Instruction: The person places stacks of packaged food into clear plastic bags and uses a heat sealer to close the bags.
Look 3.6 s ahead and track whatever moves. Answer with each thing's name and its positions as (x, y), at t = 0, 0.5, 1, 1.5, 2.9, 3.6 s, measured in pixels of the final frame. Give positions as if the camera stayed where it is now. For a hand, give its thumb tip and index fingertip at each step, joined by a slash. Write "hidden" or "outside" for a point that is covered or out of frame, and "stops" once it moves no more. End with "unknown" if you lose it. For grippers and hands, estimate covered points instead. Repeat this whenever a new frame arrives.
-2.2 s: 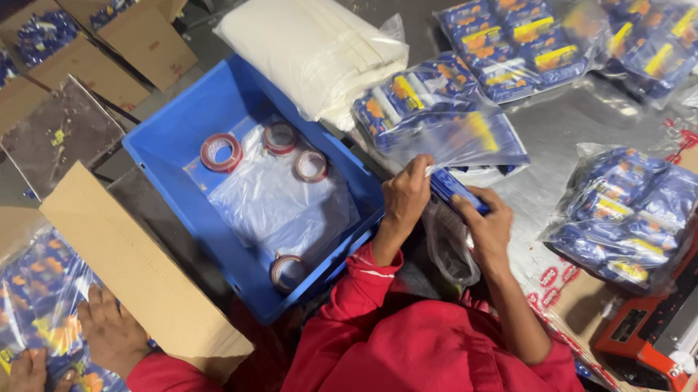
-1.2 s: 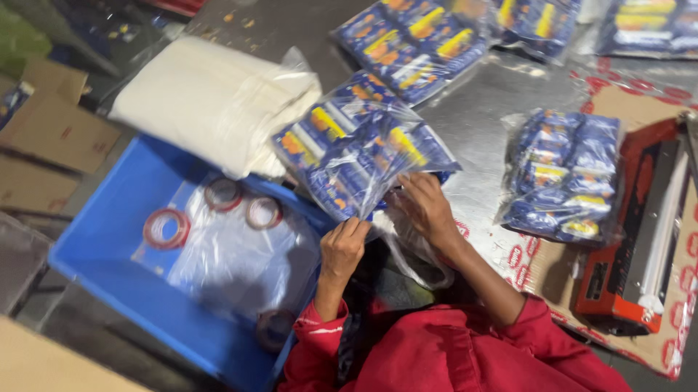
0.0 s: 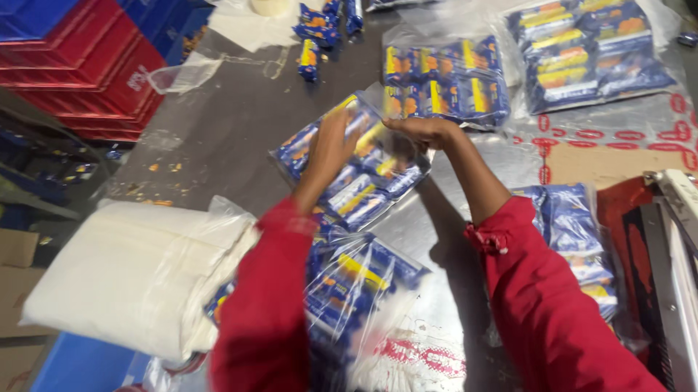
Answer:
clear bag of blue biscuit packets: (351, 161) (349, 169) (357, 144) (465, 240) (569, 280) (536, 290)
white heat sealer arm with orange grip: (682, 223) (682, 223) (682, 223) (682, 223) (682, 223) outside
left hand: (361, 129)/(350, 114) (370, 108)/(367, 105) (304, 51)/(299, 33) (343, 68)/outside (538, 255)/(513, 218) outside
right hand: (390, 121)/(394, 140) (427, 167)/(441, 156) (430, 117)/(443, 117) (467, 272)/outside outside outside/(696, 292)

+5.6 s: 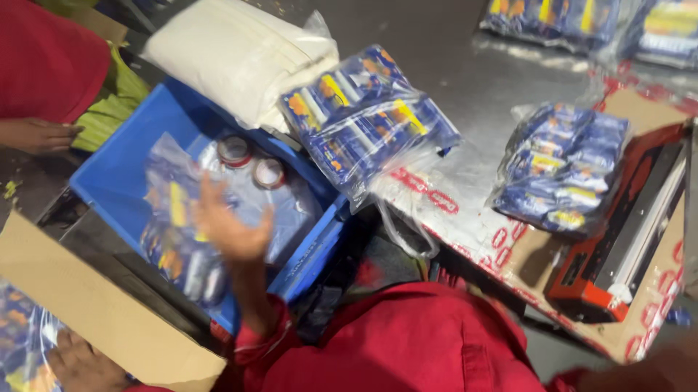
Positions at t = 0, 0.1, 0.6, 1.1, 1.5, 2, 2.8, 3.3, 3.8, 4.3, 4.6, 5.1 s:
clear bag of blue biscuit packets: (185, 223) (218, 181) (218, 181) (218, 181) (218, 181) (218, 181) hidden hidden hidden hidden hidden hidden
clear bag of blue biscuit packets: (365, 120) (365, 120) (355, 102) (354, 95) (369, 107) (381, 110) (440, 231) (413, 298) (458, 241) (581, 193) (573, 183) (559, 188)
white heat sealer arm with orange grip: hidden hidden hidden hidden hidden hidden (689, 204) (689, 204) (689, 204) (689, 204) outside (667, 209)
left hand: (273, 205)/(209, 171) (329, 213)/(292, 163) (356, 174)/(354, 173) (429, 103)/(430, 91) (431, 148)/(439, 133) (357, 194)/(363, 189) (378, 179)/(370, 194) (368, 273)/(371, 280) (399, 227)/(405, 208) (554, 168)/(533, 141) (697, 300)/outside (679, 386)/(665, 336)
right hand: (659, 269)/outside (553, 219)/(581, 190) (429, 119)/(440, 108) (435, 114)/(439, 109) (451, 110)/(444, 105) (470, 129)/(461, 108) (591, 230)/(664, 197) (447, 321)/(433, 293) (574, 253)/(563, 237) (695, 223)/outside (686, 217)/outside outside

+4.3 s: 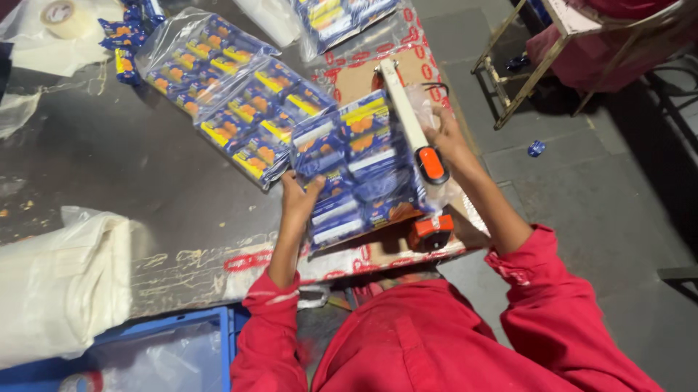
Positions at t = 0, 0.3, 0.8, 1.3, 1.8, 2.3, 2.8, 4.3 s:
clear bag of blue biscuit packets: (358, 169) (347, 168) (344, 178) (344, 178) (333, 187) (242, 204) outside (109, 385)
clear bag of blue biscuit packets: (265, 120) (265, 120) (265, 120) (265, 120) (265, 120) (265, 120) (265, 120) (216, 198)
white heat sealer arm with orange grip: (409, 120) (402, 117) (402, 137) (401, 132) (390, 132) stops
left hand: (324, 172)/(300, 165) (436, 194)/(456, 182) (481, 250)/(458, 221) (470, 237)/(472, 197) (365, 236)/(371, 211) (231, 262)/(199, 267) outside (247, 271)/(258, 229)
right hand: (425, 129)/(430, 113) (417, 132)/(418, 115) (436, 121)/(435, 113) (433, 132)/(436, 122) (435, 131)/(435, 121) (429, 136)/(431, 124) (419, 138)/(431, 123) (494, 188)/(492, 186)

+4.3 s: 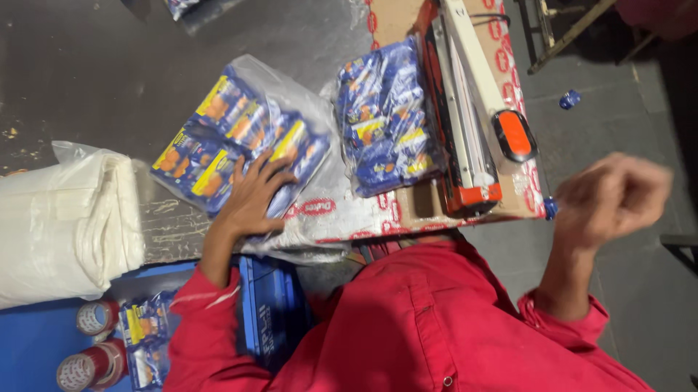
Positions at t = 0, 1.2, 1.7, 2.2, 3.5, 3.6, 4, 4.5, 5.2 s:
clear bag of blue biscuit packets: (242, 142) (252, 182) (249, 185) (263, 188) (243, 229) (251, 251) (308, 290) (297, 382) (306, 249)
left hand: (280, 226)/(291, 180) (322, 179)/(299, 177) (303, 173)/(299, 172) (294, 181)/(295, 186) (39, 152)/(56, 175) (52, 211)/(63, 231) (210, 335)/(209, 344) outside (270, 306)/(282, 279)
right hand: (602, 162)/(600, 159) (420, 181)/(427, 180) (410, 224)/(406, 217) (305, 157)/(307, 160) (379, 164)/(371, 170) (397, 148)/(389, 155) (318, 345)/(286, 271) (363, 295)/(310, 291) (363, 205)/(346, 209)

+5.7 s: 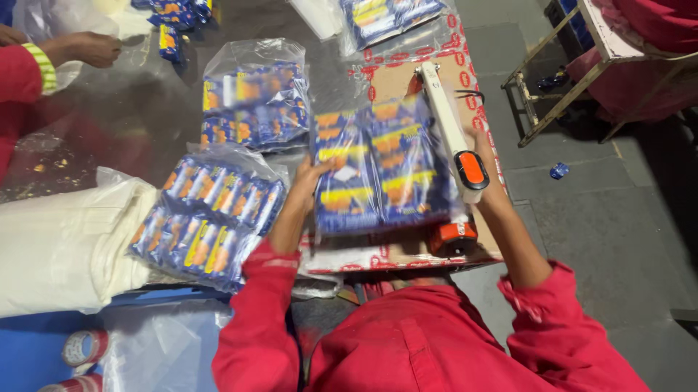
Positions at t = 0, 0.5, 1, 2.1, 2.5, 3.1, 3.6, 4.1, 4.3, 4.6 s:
clear bag of blue biscuit packets: (380, 169) (368, 150) (365, 150) (352, 131) (158, 279) (120, 381) stops
clear bag of blue biscuit packets: (209, 218) (209, 218) (209, 218) (209, 218) (209, 218) (195, 225) (230, 227) (217, 231) (207, 245) (149, 289)
white heat sealer arm with orange grip: (448, 125) (435, 118) (433, 124) (443, 123) stops
left hand: (334, 159)/(329, 151) (501, 227)/(469, 215) (487, 216)/(468, 220) (346, 192)/(318, 171) (118, 357)/(58, 379) (180, 191)/(152, 184) (217, 165)/(202, 165) (203, 155)/(204, 155) (128, 163)/(142, 157) outside/(12, 242)
right hand: (458, 149)/(461, 130) (449, 143)/(453, 123) (462, 142)/(464, 129) (469, 135)/(465, 144) (465, 148)/(466, 141) (505, 156)/(503, 147) (291, 214)/(300, 182) (278, 208)/(284, 216) (292, 220)/(296, 216) (309, 157)/(321, 158)

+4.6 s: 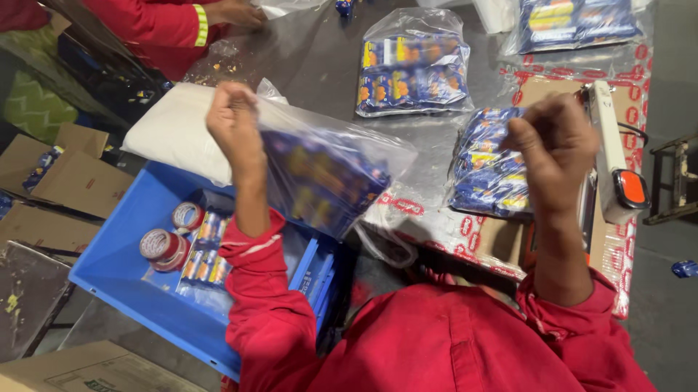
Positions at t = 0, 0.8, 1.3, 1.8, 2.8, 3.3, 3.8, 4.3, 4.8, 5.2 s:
clear bag of blue biscuit packets: (325, 174) (381, 271) (449, 252) (515, 187) (534, 135) (498, 149) (521, 146) (450, 119) (209, 189) (253, 256)
left hand: (236, 84)/(250, 100) (314, 197)/(307, 201) (380, 233)/(402, 233) (459, 155)/(474, 162) (670, 244)/(647, 244) (673, 244)/(646, 235) (517, 214)/(543, 172) (410, 163)/(393, 143) (217, 233)/(186, 234) (349, 213)/(347, 209)
right hand: (502, 123)/(511, 128) (396, 284)/(378, 264) (539, 224)/(519, 212) (639, 177)/(625, 166) (652, 157)/(653, 144) (635, 165)/(639, 161) (624, 169)/(634, 162) (611, 170)/(609, 162) (625, 163)/(619, 157) (656, 189)/(657, 189)

